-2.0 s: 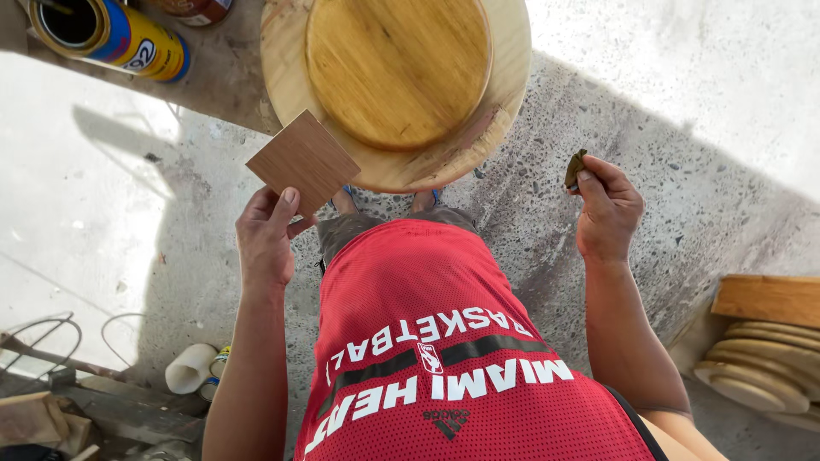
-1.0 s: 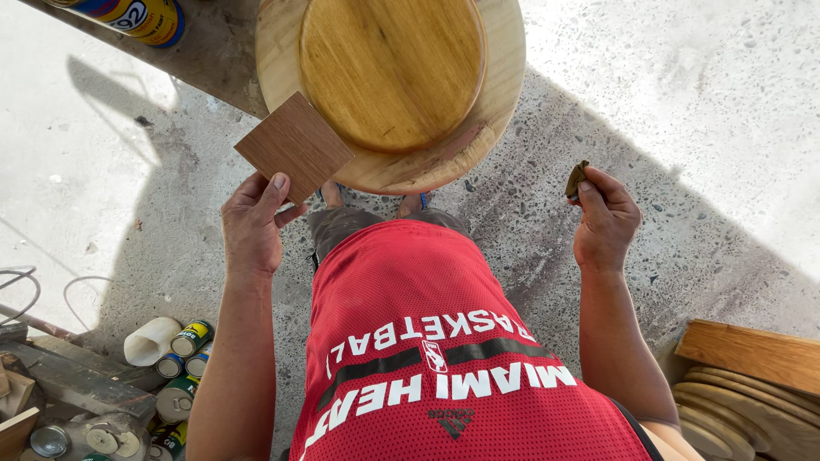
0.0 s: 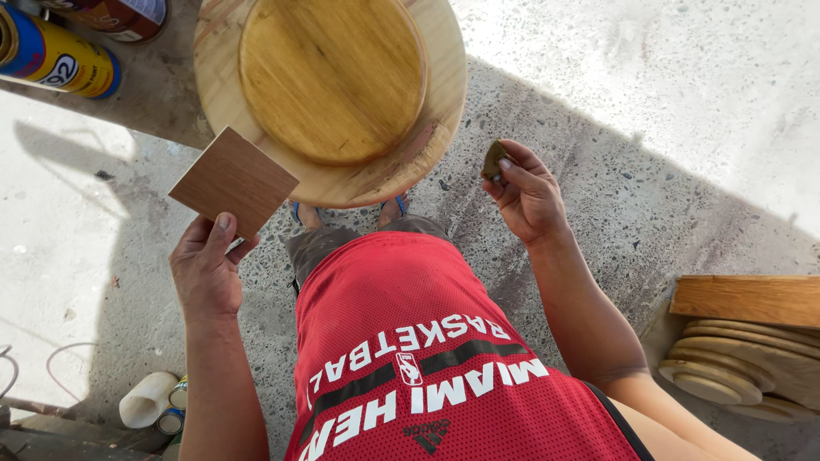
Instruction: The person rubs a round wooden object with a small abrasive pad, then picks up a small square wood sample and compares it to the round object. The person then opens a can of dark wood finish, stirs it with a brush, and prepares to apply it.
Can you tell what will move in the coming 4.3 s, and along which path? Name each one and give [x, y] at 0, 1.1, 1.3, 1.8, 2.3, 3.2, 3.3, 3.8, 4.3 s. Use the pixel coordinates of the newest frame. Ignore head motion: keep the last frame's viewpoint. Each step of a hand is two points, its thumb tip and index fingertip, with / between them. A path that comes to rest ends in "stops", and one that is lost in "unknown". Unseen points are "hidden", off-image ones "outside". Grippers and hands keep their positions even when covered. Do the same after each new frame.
square wood sample: [233, 183] [250, 156] [250, 152] [265, 184] [278, 249] [277, 296] [281, 310] [302, 336] [359, 349]
small dark abrasive pad: [493, 161] outside outside outside outside [419, 55] [418, 88] hidden hidden
left hand: [225, 216]/[226, 205] [250, 196]/[234, 174] [271, 199]/[239, 176] [303, 220]/[262, 208] [316, 277]/[277, 272] [307, 333]/[273, 317] [312, 344]/[276, 329] [332, 360]/[304, 352] [392, 363]/[365, 363]
right hand: [506, 163]/[503, 146] outside outside outside outside [418, 36]/[411, 31] [416, 77]/[412, 72] [367, 142]/[368, 138] [235, 88]/[238, 92]

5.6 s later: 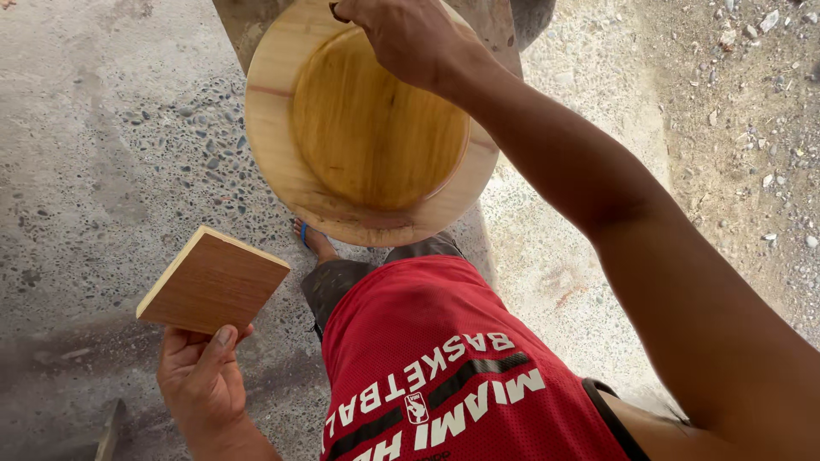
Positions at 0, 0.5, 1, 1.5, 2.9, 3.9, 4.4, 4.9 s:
square wood sample: [213, 283] [207, 292] [221, 241] [229, 210] [234, 254] [254, 154] [229, 278] [208, 357]
small dark abrasive pad: [338, 12] [370, 32] [398, 50] [423, 67] outside stops
left hand: [222, 329]/[197, 299] [220, 337]/[193, 311] [230, 287]/[202, 260] [235, 254]/[209, 226] [245, 294]/[214, 264] [262, 214]/[229, 171] [188, 337]/[205, 253] [141, 419]/[164, 326]
right hand: [366, 24]/[352, 19] [371, 58]/[353, 53] [421, 63]/[406, 61] [429, 70]/[419, 69] unknown

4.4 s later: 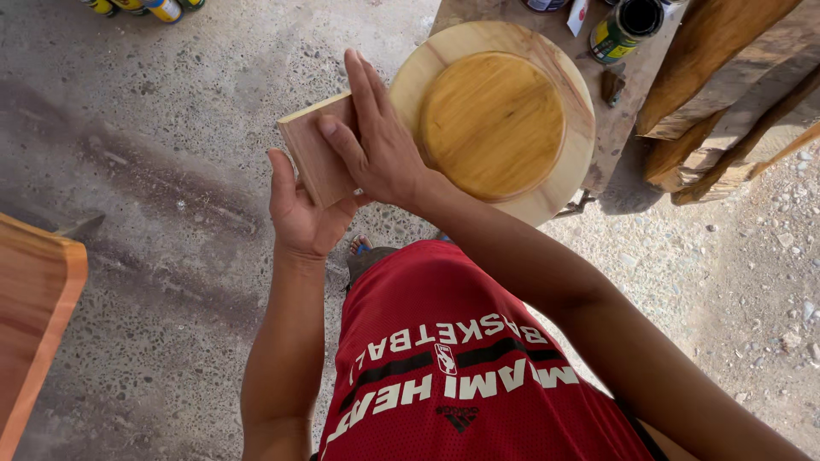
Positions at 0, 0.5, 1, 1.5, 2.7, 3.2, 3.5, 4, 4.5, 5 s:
square wood sample: [325, 149] [265, 192] [229, 172] [470, 250] [540, 211] [546, 211] [547, 211] [548, 212] [557, 214] [549, 225]
left hand: [271, 156]/[325, 123] [178, 191]/[250, 150] [142, 166]/[233, 141] [456, 198]/[475, 225] [507, 211]/[516, 217] stops

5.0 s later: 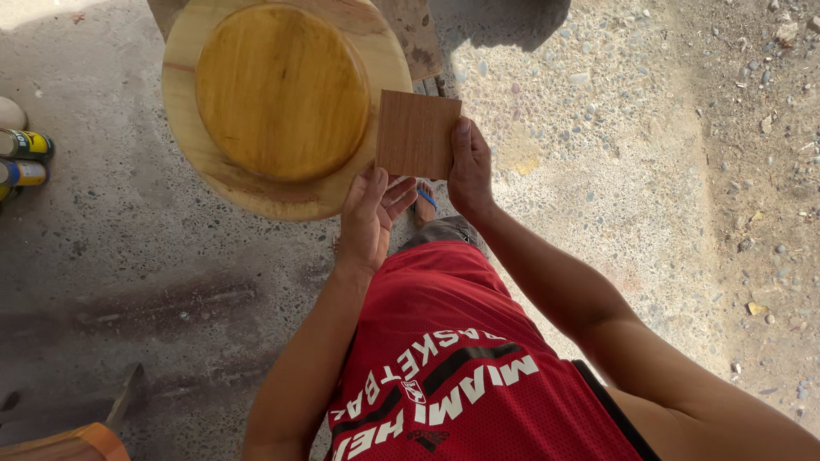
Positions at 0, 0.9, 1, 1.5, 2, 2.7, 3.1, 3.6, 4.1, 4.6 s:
square wood sample: [418, 134] outside outside outside outside outside outside stops
left hand: [379, 168]/[389, 157] outside outside outside outside outside [142, 56]/[143, 44] [260, 298]/[277, 302] [267, 267]/[266, 255] [262, 306]/[259, 298]
right hand: [461, 110]/[431, 120] [482, 204]/[472, 195] [471, 226]/[464, 217] [461, 239]/[457, 230] [456, 252]/[454, 244] [445, 247]/[443, 241] [438, 264]/[442, 268] [438, 254]/[444, 259] [480, 207]/[488, 207] [430, 288]/[437, 279]

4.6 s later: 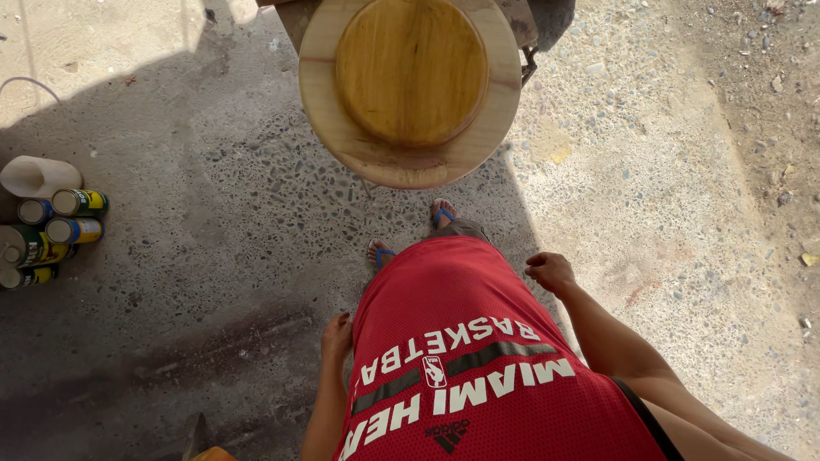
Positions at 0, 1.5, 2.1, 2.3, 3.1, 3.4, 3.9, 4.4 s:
square wood sample: [273, 1] [273, 1] [273, 1] [273, 1] [243, 10] [275, 57] [279, 83] [306, 103]
left hand: [353, 305]/[345, 301] [323, 312]/[317, 304] [293, 236]/[290, 250] [287, 98]/[236, 62] outside [222, 7]/outside [251, 7]/[317, 48] [235, 48]/[286, 51]
right hand: [516, 263]/[519, 256] [507, 259]/[507, 259] [488, 239]/[494, 251] [507, 251]/[513, 256] [532, 273]/[538, 280] [484, 242]/[495, 247] [508, 191]/[509, 188] [313, 113]/[325, 114]

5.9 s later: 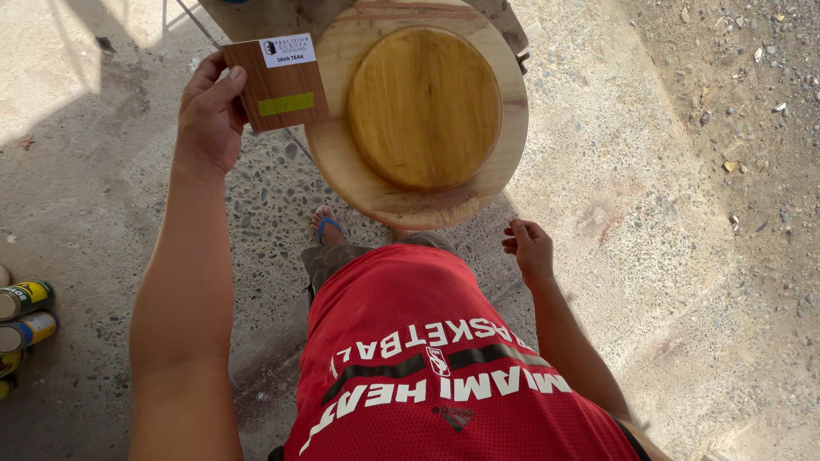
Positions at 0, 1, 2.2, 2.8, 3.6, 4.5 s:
square wood sample: [275, 83] [235, 1] [304, 13] stops
left hand: [243, 53]/[245, 24] outside [323, 302]/[336, 305] [357, 282]/[339, 274] [375, 308]/[392, 300] [249, 310]/[236, 297]
right hand: [513, 208]/[504, 213] [499, 256]/[491, 265] [497, 239]/[501, 243] [547, 196]/[546, 228] [610, 103]/[606, 101] [537, 61]/[540, 62]

